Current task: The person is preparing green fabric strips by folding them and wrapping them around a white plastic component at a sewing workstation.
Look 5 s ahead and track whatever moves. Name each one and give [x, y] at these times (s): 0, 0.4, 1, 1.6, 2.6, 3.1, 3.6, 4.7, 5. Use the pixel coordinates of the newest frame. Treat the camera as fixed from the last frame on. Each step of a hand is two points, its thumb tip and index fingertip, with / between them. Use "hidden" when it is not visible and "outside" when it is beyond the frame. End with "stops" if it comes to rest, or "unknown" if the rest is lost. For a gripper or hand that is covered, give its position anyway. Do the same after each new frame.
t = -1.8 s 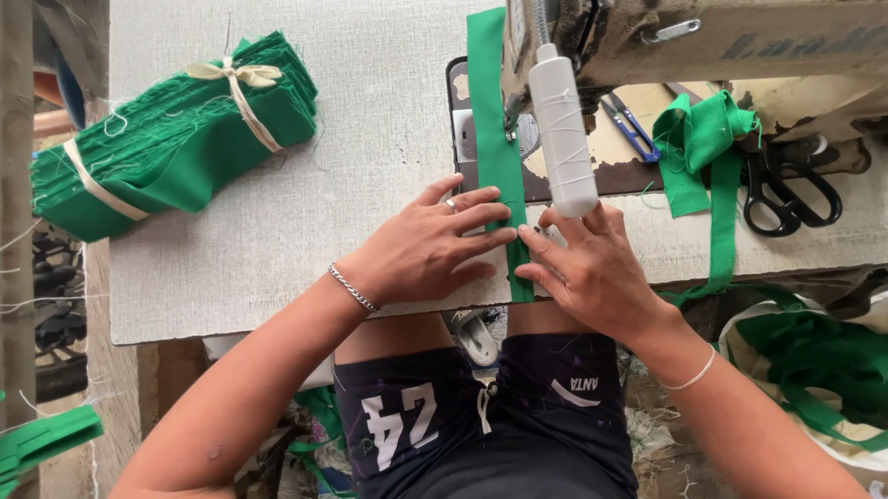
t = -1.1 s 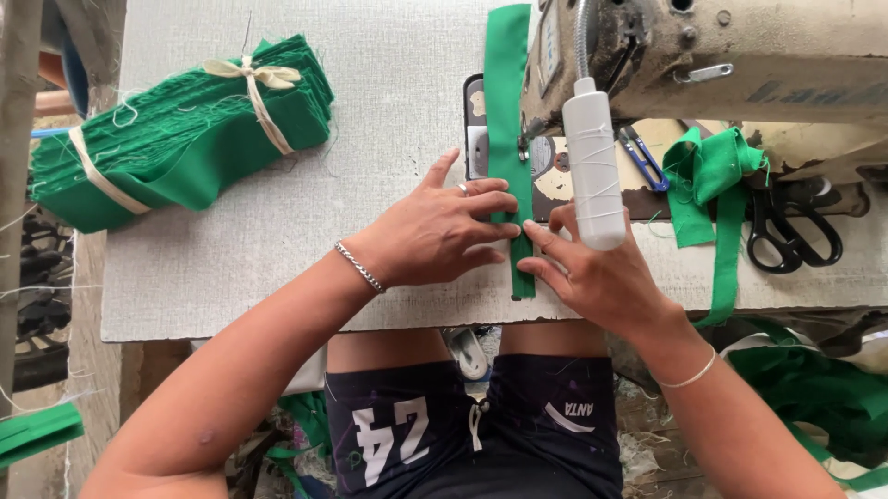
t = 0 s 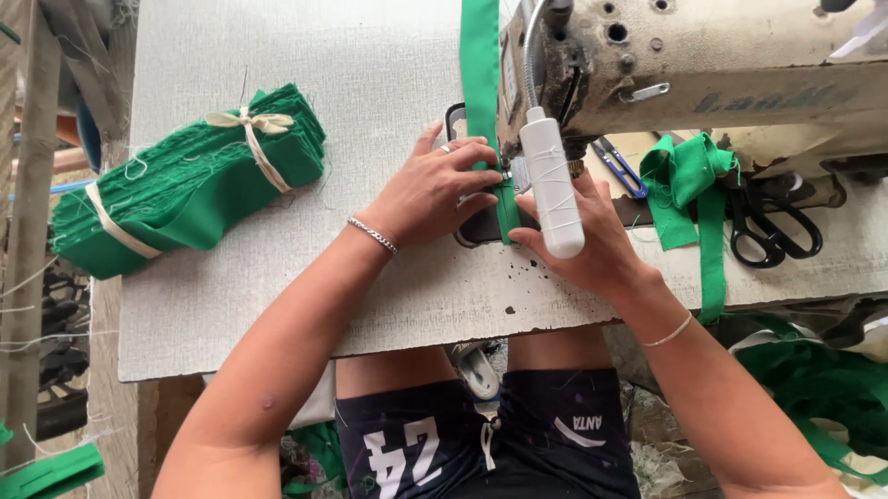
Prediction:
green fabric strip with a narrow folded end: [481, 104] [480, 109] [478, 115] [479, 114] [477, 126] [476, 132] [481, 137] [479, 145] [478, 144]
left hand: [495, 201]/[502, 180] [500, 202]/[500, 183] [500, 194]/[499, 183] [508, 200]/[494, 182] [504, 210]/[491, 189] [506, 222]/[492, 204] [501, 222]/[491, 207] [492, 200]/[492, 195] [493, 201]/[493, 195]
right hand: [513, 231]/[521, 202] [562, 249]/[561, 226] [502, 302]/[508, 245] [543, 227]/[551, 227] unknown

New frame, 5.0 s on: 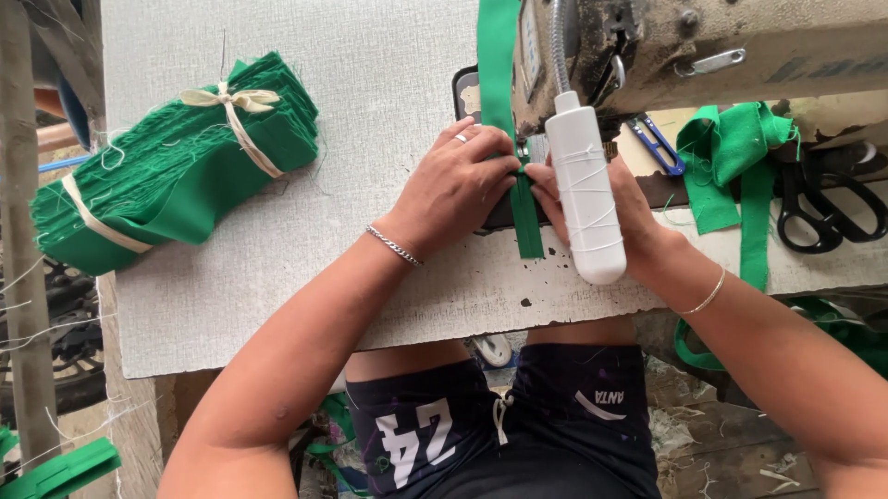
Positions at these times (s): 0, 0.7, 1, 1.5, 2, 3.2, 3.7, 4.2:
green fabric strip with a narrow folded end: [498, 111] [497, 110] [497, 106] [488, 91] [490, 83] [455, 166] [492, 174] [500, 262]
left hand: [515, 176]/[515, 169] [512, 183]/[518, 166] [516, 185]/[519, 164] [506, 183]/[514, 163] [515, 181]/[511, 148] [489, 197]/[498, 168] [498, 215]/[506, 193] [492, 302]/[505, 279]
right hand: [536, 182]/[540, 177] [535, 187]/[540, 172] [531, 187]/[534, 166] [547, 169]/[552, 166] [582, 256]/[582, 244] outside unknown

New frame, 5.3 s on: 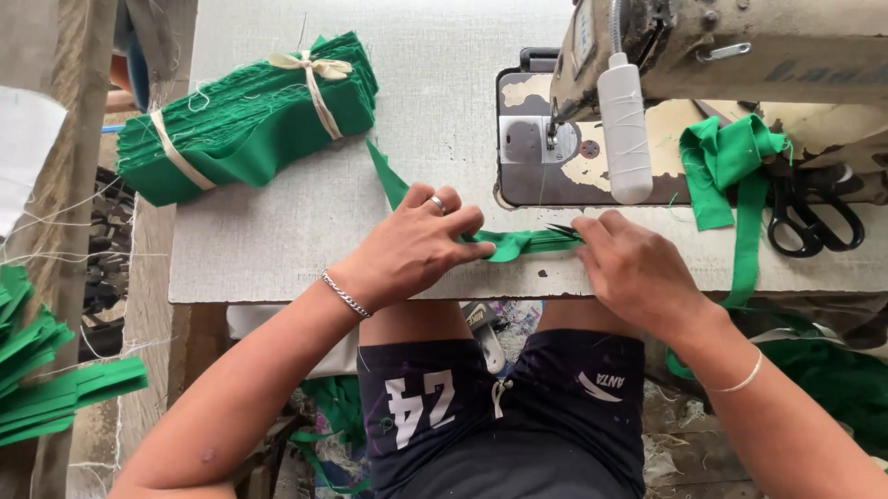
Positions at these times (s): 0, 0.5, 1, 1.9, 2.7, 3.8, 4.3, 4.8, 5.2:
green fabric strip with a narrow folded end: [465, 240] [465, 238] [421, 226] [495, 214] [495, 214] [495, 214] [495, 214] [495, 214] [500, 230]
plain green fabric strip: hidden hidden hidden hidden [556, 228] [574, 270] [580, 281] [573, 278] [546, 272]
blue thread snips: [569, 233] [551, 232] [596, 213] [675, 179] stops
left hand: [470, 244]/[475, 252] [469, 246]/[477, 250] [431, 242]/[418, 233] [273, 128]/[263, 130] [500, 174]/[524, 117] [579, 274]/[575, 261] [575, 270]/[575, 262] [573, 262]/[574, 247] [518, 159]/[536, 146]
right hand: [587, 247]/[578, 227] [584, 241]/[560, 219] [670, 195]/[678, 152] [505, 256]/[510, 224] [551, 249]/[543, 232] [579, 283]/[587, 243] [588, 270]/[586, 265] [585, 258]/[574, 249] [541, 241]/[544, 242]

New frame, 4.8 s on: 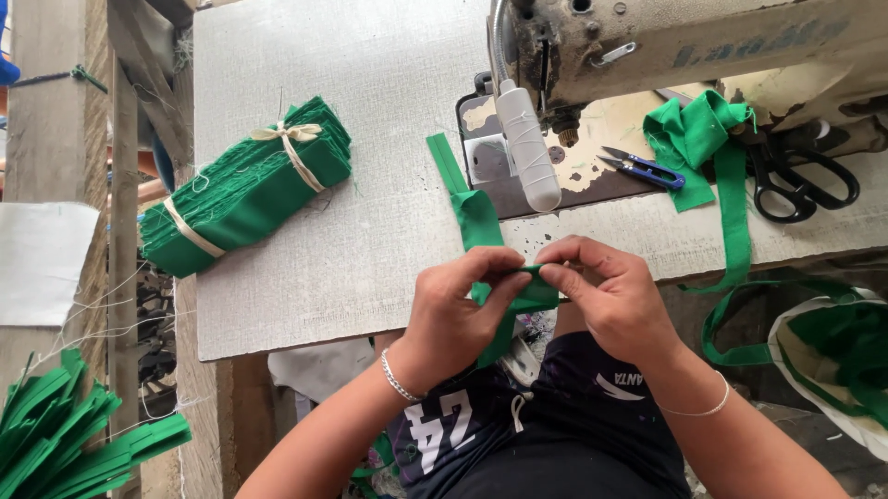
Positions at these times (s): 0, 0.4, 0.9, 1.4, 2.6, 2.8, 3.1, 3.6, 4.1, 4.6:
green fabric strip with a narrow folded end: [480, 233] [482, 250] [476, 252] [471, 254] [507, 263] [503, 245] [503, 217] [504, 212] [504, 216] [500, 208]
plain green fabric strip: [534, 290] [522, 285] [512, 289] [504, 307] [544, 333] [551, 338] [520, 275] [519, 274] [509, 269] [496, 287]
left hand: [529, 275]/[524, 261] [474, 184]/[490, 169] [478, 207]/[454, 212] [459, 214]/[460, 204] [500, 280]/[488, 223] [494, 276]/[488, 225] [497, 268]/[484, 209] [489, 216]/[484, 218] [482, 213]/[486, 219] [479, 209]/[494, 218]
right hand: [546, 268]/[535, 260] [512, 256]/[515, 257] [496, 257]/[497, 258] [483, 280]/[491, 282] [563, 456]/[567, 468] [506, 244]/[504, 246] [505, 220]/[503, 221] [502, 219]/[498, 221] [510, 243]/[514, 222] [511, 300]/[503, 283]

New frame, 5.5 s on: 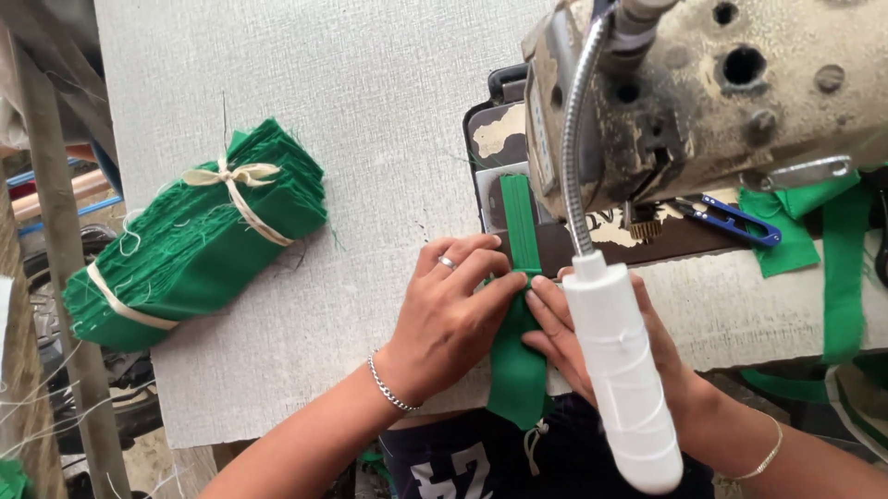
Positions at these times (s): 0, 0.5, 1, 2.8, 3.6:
green fabric strip with a narrow folded end: [524, 258] [526, 259] [529, 191] [524, 220] [520, 175]
plain green fabric strip: [519, 353] [518, 356] [540, 325] [527, 341] [541, 322]
left hand: [512, 277]/[519, 280] [511, 283]/[518, 284] [530, 215]/[523, 231] [513, 243]/[507, 259] [524, 222]/[518, 227]
right hand: [558, 321]/[543, 281] [533, 336]/[529, 288] [565, 273]/[542, 236] [535, 284]/[528, 241] [551, 260]/[555, 207]

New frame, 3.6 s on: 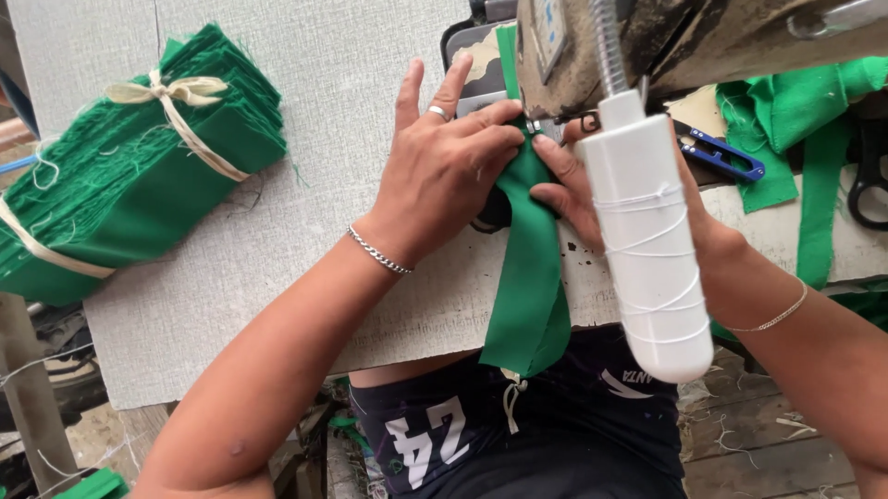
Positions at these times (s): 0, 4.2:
green fabric strip with a narrow folded end: [513, 91] [582, 341]
left hand: [518, 140]/[511, 149] [513, 162]/[537, 145]
right hand: [541, 192]/[549, 130] [600, 396]/[627, 393]

